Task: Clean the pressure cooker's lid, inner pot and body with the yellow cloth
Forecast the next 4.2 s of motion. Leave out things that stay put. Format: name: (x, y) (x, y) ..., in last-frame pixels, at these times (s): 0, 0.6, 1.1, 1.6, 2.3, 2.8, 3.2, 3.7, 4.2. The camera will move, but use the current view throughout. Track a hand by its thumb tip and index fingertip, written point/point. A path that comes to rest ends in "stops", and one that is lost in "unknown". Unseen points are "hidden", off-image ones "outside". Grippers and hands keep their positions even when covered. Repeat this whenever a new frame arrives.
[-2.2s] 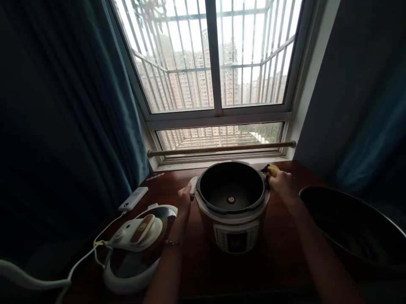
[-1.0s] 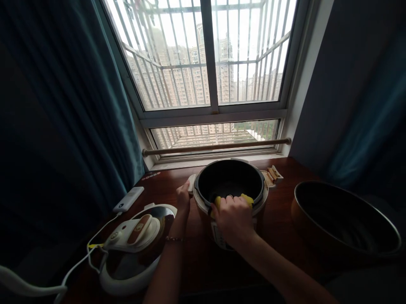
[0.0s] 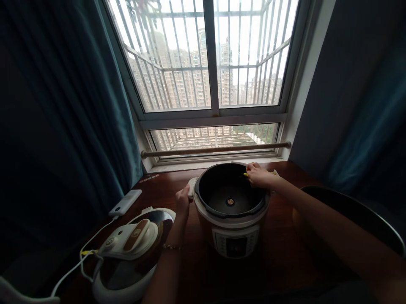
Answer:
yellow and dark grey cloth: (250, 172) (233, 164) (257, 186) (227, 206) (222, 204) (207, 178) (223, 168) (215, 166) (213, 209)
right hand: (246, 178)/(247, 178) (230, 165)/(234, 168) (252, 187)/(255, 192) (207, 208)/(214, 210) (249, 202)/(242, 199) (247, 210)/(246, 218) stops

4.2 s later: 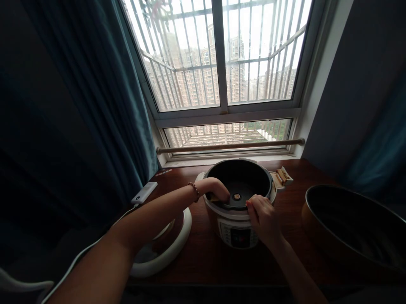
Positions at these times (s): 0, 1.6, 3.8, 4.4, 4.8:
yellow and dark grey cloth: (219, 201) (223, 169) hidden hidden (244, 196)
left hand: (227, 201)/(233, 200) (234, 217)/(238, 203) unknown
right hand: (249, 203)/(249, 211) (228, 171)/(223, 170) unknown

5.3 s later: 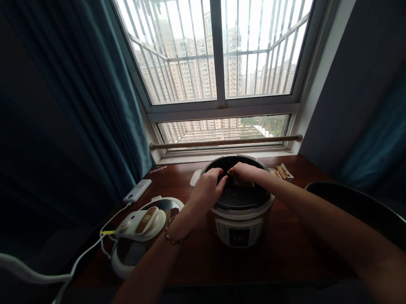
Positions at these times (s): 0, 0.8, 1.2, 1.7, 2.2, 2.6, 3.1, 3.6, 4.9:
yellow and dark grey cloth: (241, 180) (239, 201) (243, 192) (268, 207) (263, 186) (269, 194) (244, 252) (227, 247) (222, 202)
pressure cooker body: (238, 201) (235, 202) (237, 204) (235, 204) (237, 192) stops
left hand: (227, 177)/(227, 173) (233, 213)/(232, 198) (233, 213)/(232, 198) (227, 253)/(212, 232) (237, 229)/(222, 210) (228, 244)/(220, 225) (230, 248)/(240, 248) (229, 255)/(221, 243) (246, 217)/(228, 200)
right hand: (235, 176)/(232, 175) (249, 204)/(240, 215) (257, 199)/(249, 205) (256, 229)/(248, 218) (254, 204)/(247, 194) (264, 214)/(261, 200) (254, 254)/(249, 247) (241, 259)/(242, 248) (261, 266)/(257, 260)

